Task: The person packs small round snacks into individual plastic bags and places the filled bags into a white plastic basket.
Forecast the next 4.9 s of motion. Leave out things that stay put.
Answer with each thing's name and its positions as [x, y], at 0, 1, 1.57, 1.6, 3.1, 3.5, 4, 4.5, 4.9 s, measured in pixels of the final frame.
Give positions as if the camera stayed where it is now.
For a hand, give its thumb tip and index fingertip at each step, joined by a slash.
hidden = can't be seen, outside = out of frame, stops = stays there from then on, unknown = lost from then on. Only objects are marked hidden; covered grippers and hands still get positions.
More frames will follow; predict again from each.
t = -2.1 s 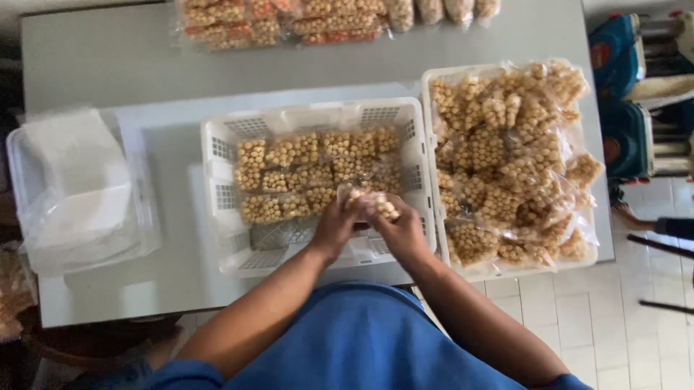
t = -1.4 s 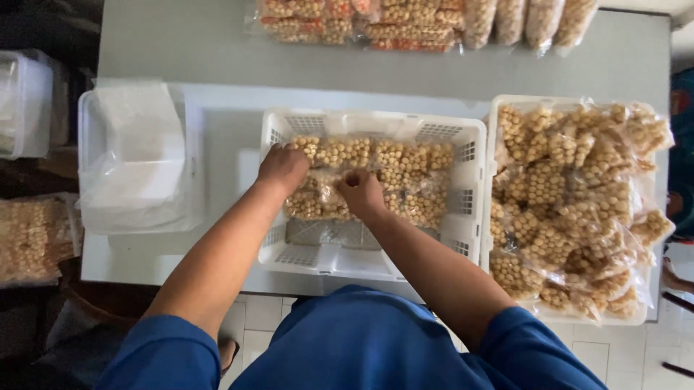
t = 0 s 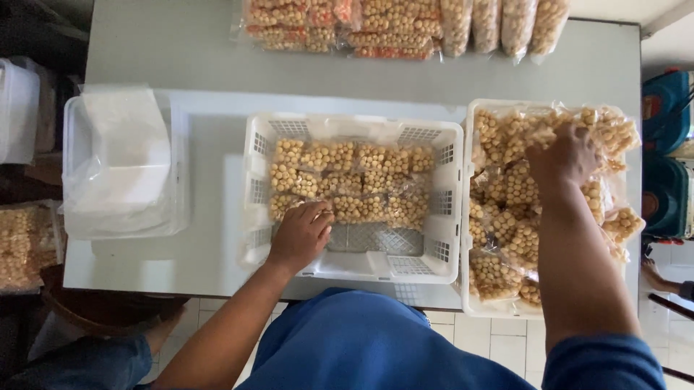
small clear bag of round snacks: [548, 136] [357, 236] [345, 220] [344, 220] [337, 185] stops
small clear bag of round snacks: hidden [353, 243] [341, 241] [340, 241] [298, 218] [342, 214] [360, 191] [358, 186] [369, 186]
small clear bag of round snacks: hidden [347, 256] [340, 256] [340, 257] [295, 233] [329, 247] [315, 242] [312, 232] [355, 233]
left hand: [326, 229]/[331, 219] [340, 239]/[349, 236] [342, 238]/[344, 231] [342, 238]/[345, 231] [298, 236]/[299, 236] [329, 234]/[328, 233] [323, 238]/[317, 223] [315, 233]/[311, 219] [354, 243]/[370, 234]
right hand: [533, 150]/[556, 131] [363, 235]/[359, 228] [353, 234]/[352, 234] [349, 240]/[347, 241] [331, 190]/[341, 182] [354, 221]/[350, 206] [369, 206]/[367, 196] [353, 198]/[352, 180] [364, 208]/[355, 228]

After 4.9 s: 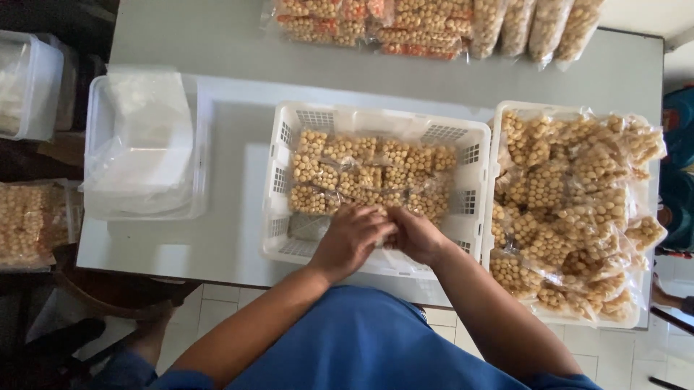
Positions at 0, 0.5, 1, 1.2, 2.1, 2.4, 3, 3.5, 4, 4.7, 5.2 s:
small clear bag of round snacks: [382, 225] [379, 197] [390, 177] stops
small clear bag of round snacks: hidden hidden hidden hidden [443, 231] [426, 207] [420, 182] stops
small clear bag of round snacks: hidden hidden hidden hidden hidden hidden [550, 215] [545, 211] [458, 219] [440, 183] [440, 183]
left hand: [380, 235]/[398, 227] [399, 227]/[382, 196] [393, 180]/[383, 180] [397, 177]/[388, 159] [446, 232]/[448, 239] [428, 209]/[418, 205] [420, 186]/[429, 165] [438, 183]/[445, 153] [466, 223]/[456, 214] [448, 182]/[438, 178] [403, 232]/[395, 229]
right hand: [388, 202]/[378, 221] [390, 222]/[385, 208] [463, 274]/[457, 254] [537, 266]/[535, 251] [466, 252]/[456, 245] [497, 252]/[498, 233] [541, 220]/[553, 202] [534, 216]/[547, 205] [511, 236]/[505, 215] [607, 290]/[659, 282] [605, 274]/[630, 269]

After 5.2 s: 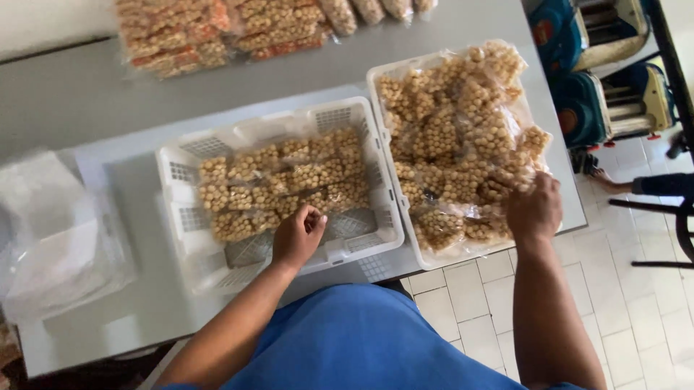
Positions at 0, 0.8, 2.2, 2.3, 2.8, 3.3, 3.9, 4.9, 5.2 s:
small clear bag of round snacks: [525, 184] [386, 206] [221, 224] stops
small clear bag of round snacks: [531, 179] [408, 183] [182, 308] [180, 299] [251, 247] [240, 214] [254, 218] [248, 220] [248, 220]
left hand: [324, 220]/[318, 219] [354, 228]/[355, 206] [176, 311]/[192, 312] [187, 301]/[195, 303] [274, 275]/[261, 257] [241, 243]/[236, 229] [253, 231]/[258, 226] [264, 243]/[258, 230] [270, 240]/[265, 229]
right hand: [516, 189]/[533, 176] [392, 195]/[395, 169] [235, 238]/[214, 230] [221, 243]/[210, 225] [261, 251]/[265, 239] [259, 220]/[261, 212] [292, 234]/[281, 221] [438, 210]/[453, 186] [453, 184]/[457, 177]

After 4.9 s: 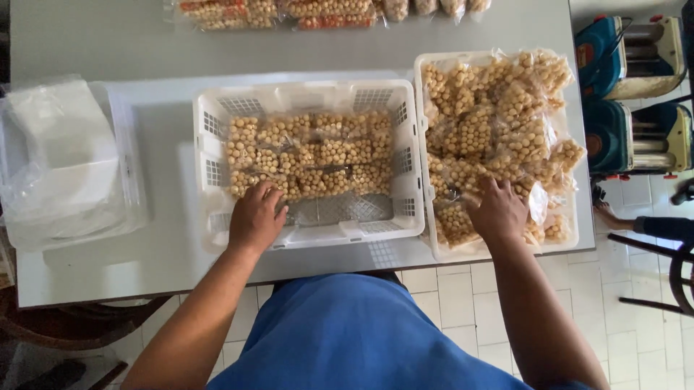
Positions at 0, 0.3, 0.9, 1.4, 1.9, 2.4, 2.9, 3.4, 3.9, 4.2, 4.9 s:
small clear bag of round snacks: [488, 184] [489, 170] [348, 215] [309, 187] [318, 187] [302, 180] [303, 182] [300, 179] hidden hidden hidden
small clear bag of round snacks: hidden [494, 177] [361, 225] [321, 218] [321, 218] [321, 218] [325, 212] [318, 219] [310, 179] [316, 160] [322, 178]
left hand: [285, 209]/[280, 195] [293, 207]/[290, 195] [348, 232]/[349, 236] [312, 203]/[314, 201] [299, 207]/[311, 195] [295, 208]/[303, 205] [293, 196]/[300, 191] [294, 186]/[294, 177] [303, 165]/[320, 187] [320, 180]/[319, 169] [317, 190]/[323, 189]
right hand: [462, 205]/[480, 184] [481, 181]/[486, 176] [368, 210]/[368, 206] [343, 183]/[340, 181] [327, 186]/[333, 186] [314, 190]/[314, 172] [331, 228]/[326, 210] [325, 230]/[328, 221] [338, 188]/[327, 175] [340, 163]/[342, 153] [331, 179]/[343, 155]

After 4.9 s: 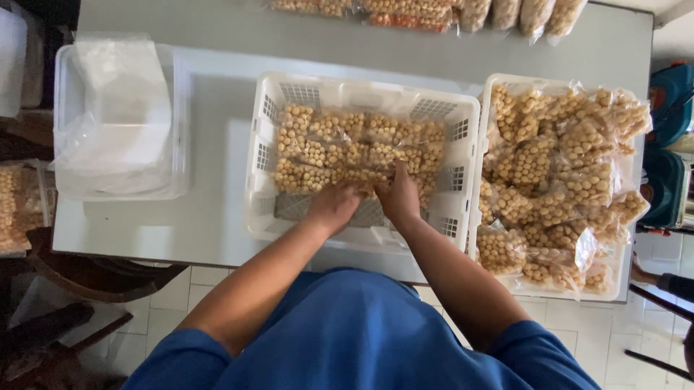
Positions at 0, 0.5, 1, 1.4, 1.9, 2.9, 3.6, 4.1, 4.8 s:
small clear bag of round snacks: hidden hidden [511, 192] [441, 182] [434, 196] [412, 190] [414, 189] [414, 189] hidden
small clear bag of round snacks: hidden hidden hidden hidden hidden [587, 250] [591, 245] [446, 223] [423, 177]
left hand: [363, 194]/[366, 192] [360, 205]/[369, 194] [377, 208]/[380, 200] [436, 191]/[434, 188] [416, 186]/[442, 175] [395, 204]/[402, 196] [398, 211]/[410, 200] [441, 212]/[446, 207] [421, 184]/[412, 177]
right hand: [378, 185]/[394, 163] [476, 193]/[478, 177] [516, 194]/[525, 187] [444, 210]/[443, 199] [437, 196]/[432, 197] [421, 198]/[423, 180] [587, 235]/[580, 228] [470, 201]/[471, 185] [485, 204]/[493, 185]

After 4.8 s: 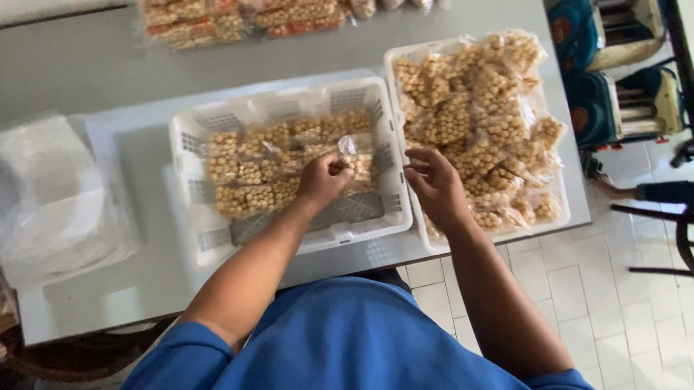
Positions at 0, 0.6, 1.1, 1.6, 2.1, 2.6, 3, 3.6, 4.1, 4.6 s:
small clear bag of round snacks: [354, 165] [361, 183] [365, 177] stops
small clear bag of round snacks: hidden hidden hidden hidden hidden [454, 181] [445, 180] [326, 181] [263, 227] [235, 239]
left hand: [353, 172]/[346, 168] [370, 201]/[367, 187] [364, 184]/[366, 176] [371, 189]/[371, 181] [372, 176]/[372, 163] [375, 186]/[379, 166] [352, 182]/[353, 164] [323, 190]/[324, 175] [186, 243]/[179, 232] [215, 250]/[218, 246]
right hand: [406, 172]/[409, 152] [492, 210]/[492, 200] [451, 215]/[454, 194] [453, 212]/[454, 199] [456, 207]/[449, 203] [445, 197]/[452, 188] [437, 178]/[440, 177] [363, 172]/[349, 185] [268, 228]/[272, 226] [244, 231]/[246, 223]

